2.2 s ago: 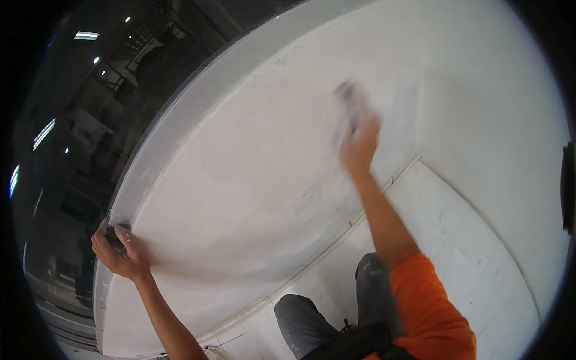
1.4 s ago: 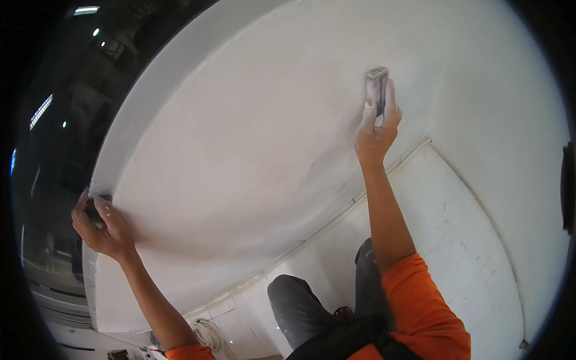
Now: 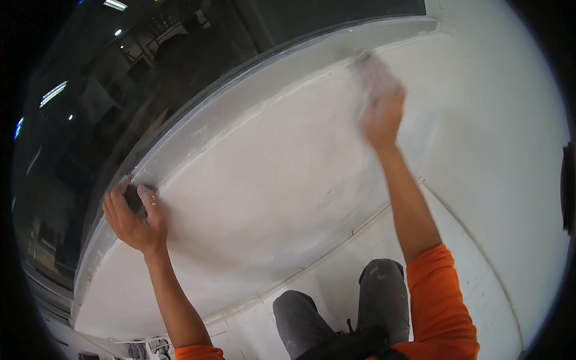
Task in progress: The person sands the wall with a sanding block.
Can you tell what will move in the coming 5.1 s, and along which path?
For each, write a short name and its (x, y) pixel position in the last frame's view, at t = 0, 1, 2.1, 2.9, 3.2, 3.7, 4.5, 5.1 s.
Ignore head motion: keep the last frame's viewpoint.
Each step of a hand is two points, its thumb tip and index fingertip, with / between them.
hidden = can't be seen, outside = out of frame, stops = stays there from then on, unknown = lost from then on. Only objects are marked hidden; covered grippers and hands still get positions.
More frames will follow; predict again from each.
dusty gray sanding block: (371, 76) (403, 100) (359, 197) (377, 185) (350, 144) (340, 194) (322, 218) (318, 248)
left hand: (139, 188)/(130, 179) (142, 181)/(132, 174) (120, 214)/(107, 203) (120, 219)/(108, 213) (123, 223)/(117, 213) (119, 221)/(108, 209) (107, 226)/(94, 207) (102, 218)/(89, 203)
right hand: (369, 96)/(364, 68) (398, 108)/(411, 91) (352, 197)/(365, 182) (364, 185)/(380, 170) (347, 164)/(361, 143) (333, 208)/(341, 192) (313, 227)/(326, 217) (307, 248)/(318, 240)

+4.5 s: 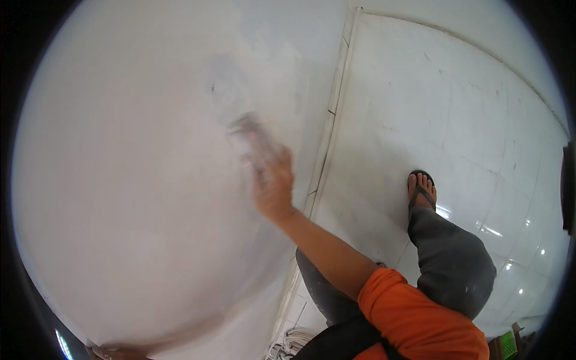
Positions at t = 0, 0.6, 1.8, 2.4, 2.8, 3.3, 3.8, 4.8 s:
dusty gray sanding block: (253, 139) (295, 173) (317, 106) (272, 39) (235, 42) (195, 73) (155, 97) (160, 176)
left hand: (100, 353)/(87, 346) (94, 350)/(86, 344) (87, 357)/(79, 349) outside/(85, 357) (90, 359)/(84, 355) (99, 354)/(92, 351) (98, 348)/(91, 344) (99, 344)/(90, 343)
right hand: (253, 160)/(254, 134) (283, 183)/(288, 162) (306, 106)/(313, 94) (270, 51)/(274, 30) (227, 74)/(232, 43) (200, 99)/(204, 57) (172, 133)/(157, 95) (182, 172)/(149, 176)

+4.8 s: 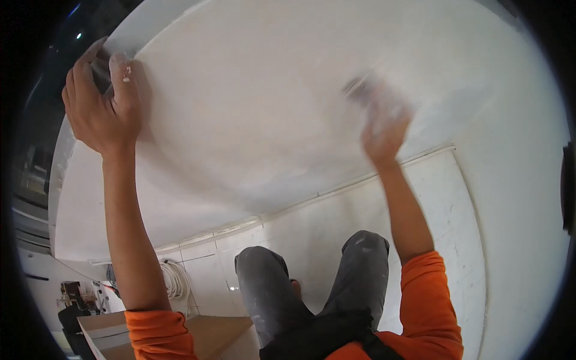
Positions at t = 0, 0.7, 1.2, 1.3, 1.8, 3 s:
dusty gray sanding block: (369, 95) (322, 149) (422, 75) (406, 83) (335, 128) (299, 144)
left hand: (119, 54)/(105, 42) (107, 66)/(96, 52) (99, 70)/(93, 60) (101, 68)/(96, 57) (113, 62)/(97, 54) (109, 69)/(95, 61)
right hand: (373, 109)/(375, 91) (326, 157)/(327, 141) (404, 84)/(426, 76) (387, 90)/(410, 83) (320, 145)/(340, 129) (287, 161)/(297, 148)

